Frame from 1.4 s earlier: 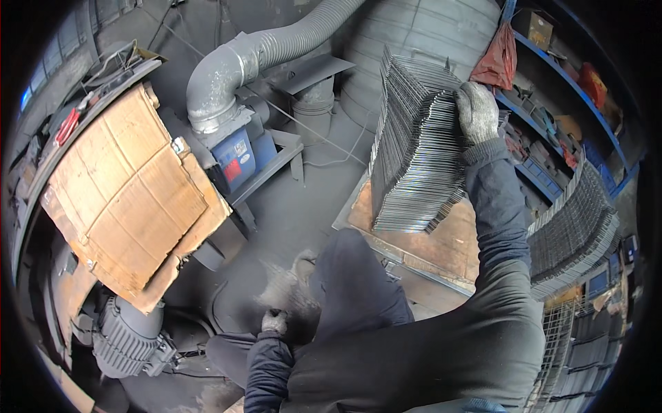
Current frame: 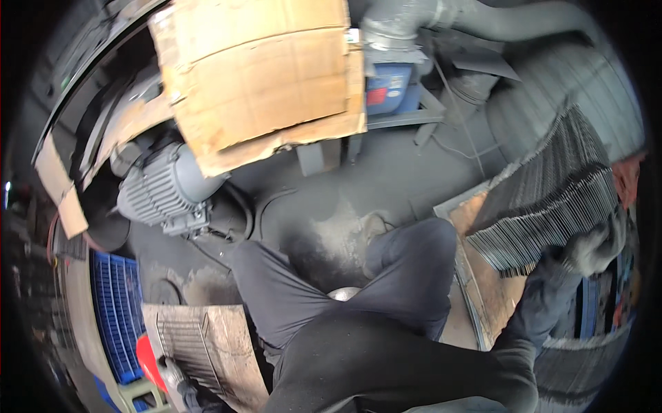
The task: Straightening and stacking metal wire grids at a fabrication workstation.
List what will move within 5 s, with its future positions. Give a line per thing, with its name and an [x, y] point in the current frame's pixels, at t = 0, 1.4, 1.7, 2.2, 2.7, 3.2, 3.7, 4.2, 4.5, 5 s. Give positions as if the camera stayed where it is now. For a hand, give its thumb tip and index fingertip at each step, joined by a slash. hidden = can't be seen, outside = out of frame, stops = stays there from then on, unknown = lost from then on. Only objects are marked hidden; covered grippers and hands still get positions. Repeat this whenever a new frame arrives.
metal wire grid: [188, 348] [335, 197] [330, 201] [347, 199] [341, 201] [312, 210] [301, 220] [305, 220] [349, 204] [340, 207]
left hand: [165, 358]/[162, 356] [311, 205]/[305, 202] [307, 203]/[300, 202] [322, 198]/[314, 200] [313, 199]/[306, 199] [286, 211]/[285, 210] [277, 215]/[278, 219] [282, 217]/[281, 222] [319, 199]/[316, 202] [314, 200]/[312, 203]
right hand: [608, 221]/[616, 214] [364, 187]/[364, 183] [357, 184]/[358, 181] [374, 183]/[372, 178] [361, 186]/[366, 179] [341, 192]/[342, 185] [333, 197]/[333, 190] [336, 195]/[338, 188] [376, 183]/[379, 177] [370, 184]/[371, 179]

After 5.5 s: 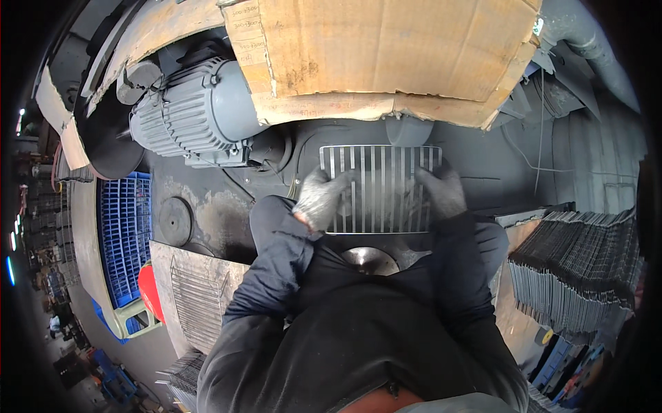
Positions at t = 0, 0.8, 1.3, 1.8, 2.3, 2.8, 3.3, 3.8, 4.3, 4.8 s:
metal wire grid: [381, 189] [436, 194] [314, 209] [443, 204] [413, 208] [380, 188] [366, 190] [376, 189] [404, 190] [430, 188]
left hand: [356, 173]/[351, 183] [407, 168]/[404, 175] [273, 200]/[271, 196] [359, 237]/[321, 202] [382, 196]/[378, 196] [356, 178]/[354, 177] [344, 176]/[342, 181] [352, 176]/[346, 181] [380, 174]/[375, 178] [405, 165]/[396, 177]
right hand: [419, 174]/[420, 166] [475, 205]/[479, 187] [368, 207]/[377, 183] [460, 228]/[468, 208] [459, 199]/[463, 184] [420, 183]/[424, 176] [413, 181]/[415, 175] [419, 182]/[420, 177] [440, 182]/[443, 175] [465, 180]/[465, 173]

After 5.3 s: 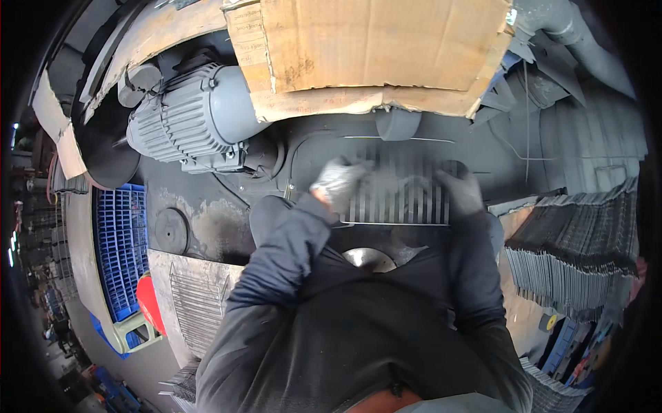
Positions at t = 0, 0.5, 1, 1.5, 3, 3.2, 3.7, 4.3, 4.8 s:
metal wire grid: [398, 182] [445, 208] [406, 205] [381, 164] hidden [640, 228] [634, 221] [636, 233] [631, 248]
left hand: [370, 169]/[367, 177] [409, 215]/[408, 205] [368, 219]/[361, 210] [358, 171]/[349, 171] [366, 203]/[358, 196] [363, 202]/[354, 195] [361, 208]/[353, 202] [351, 204]/[348, 199] [330, 192]/[325, 182]
right hand: [437, 172]/[438, 161] [490, 232]/[503, 225] [452, 214]/[461, 200] [416, 157]/[421, 154] unknown

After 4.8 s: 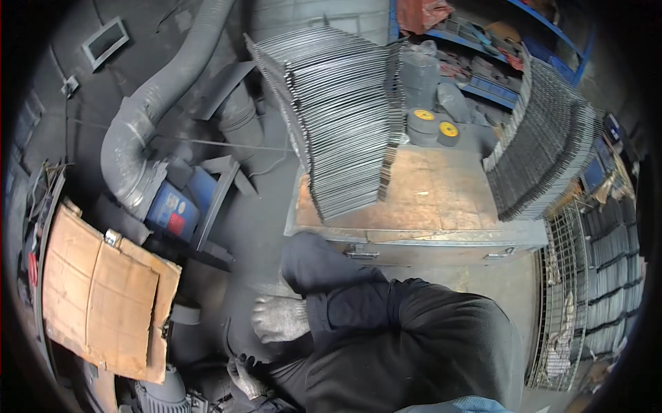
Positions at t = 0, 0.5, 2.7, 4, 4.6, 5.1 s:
metal wire grid: hidden hidden outside [247, 303] [244, 325] [244, 330]
left hand: [238, 361]/[234, 358] [230, 330]/[229, 321] outside [228, 323]/[229, 328] [224, 345]/[226, 347] [224, 347]/[229, 347]
right hand: [266, 340]/[261, 329] [304, 272]/[300, 262] [250, 376]/[217, 346] [233, 278]/[232, 274] [232, 300]/[230, 293] [224, 302]/[222, 296]

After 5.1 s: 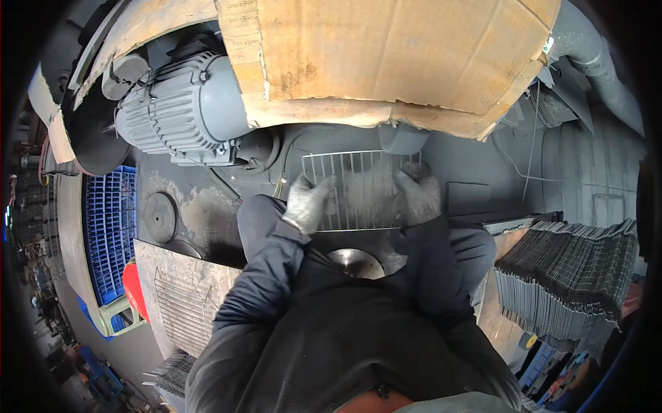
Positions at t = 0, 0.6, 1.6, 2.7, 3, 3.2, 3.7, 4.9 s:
metal wire grid: [363, 191] [362, 194] [414, 196] [402, 196] [349, 194] [401, 195] [413, 201] [425, 195]
left hand: [339, 177]/[338, 183] [332, 181]/[329, 184] [344, 225]/[298, 189] [381, 165]/[372, 168] [327, 163]/[326, 166] [369, 182]/[370, 172] [380, 177]/[387, 168] [359, 212]/[337, 190]
right hand: [409, 172]/[412, 164] [414, 191]/[423, 174] [433, 224]/[443, 202] [436, 191]/[438, 184] [401, 185]/[406, 174] [440, 189]/[437, 175] [458, 193]/[455, 180] [451, 229]/[451, 214]

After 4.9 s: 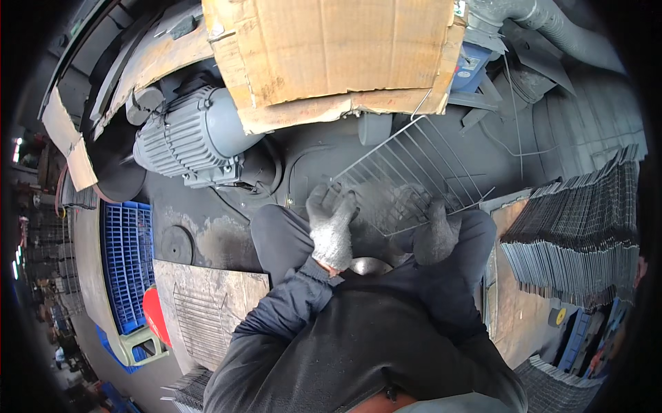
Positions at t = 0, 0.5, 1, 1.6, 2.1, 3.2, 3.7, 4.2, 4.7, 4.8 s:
metal wire grid: [408, 176] [383, 194] [347, 192] [340, 197] [397, 203] [641, 202] hidden hidden hidden hidden
left hand: [351, 199]/[332, 187] [339, 189]/[337, 184] [305, 168]/[316, 166] [302, 180]/[308, 175] [356, 207]/[349, 197] [340, 222]/[335, 220] [339, 220]/[334, 221] [339, 221]/[335, 221] [342, 221]/[339, 223] [337, 218]/[334, 220]
right hand: [438, 201]/[437, 189] [433, 184]/[447, 167] [386, 169]/[382, 162] [379, 175]/[376, 172] [445, 204]/[448, 191] unknown

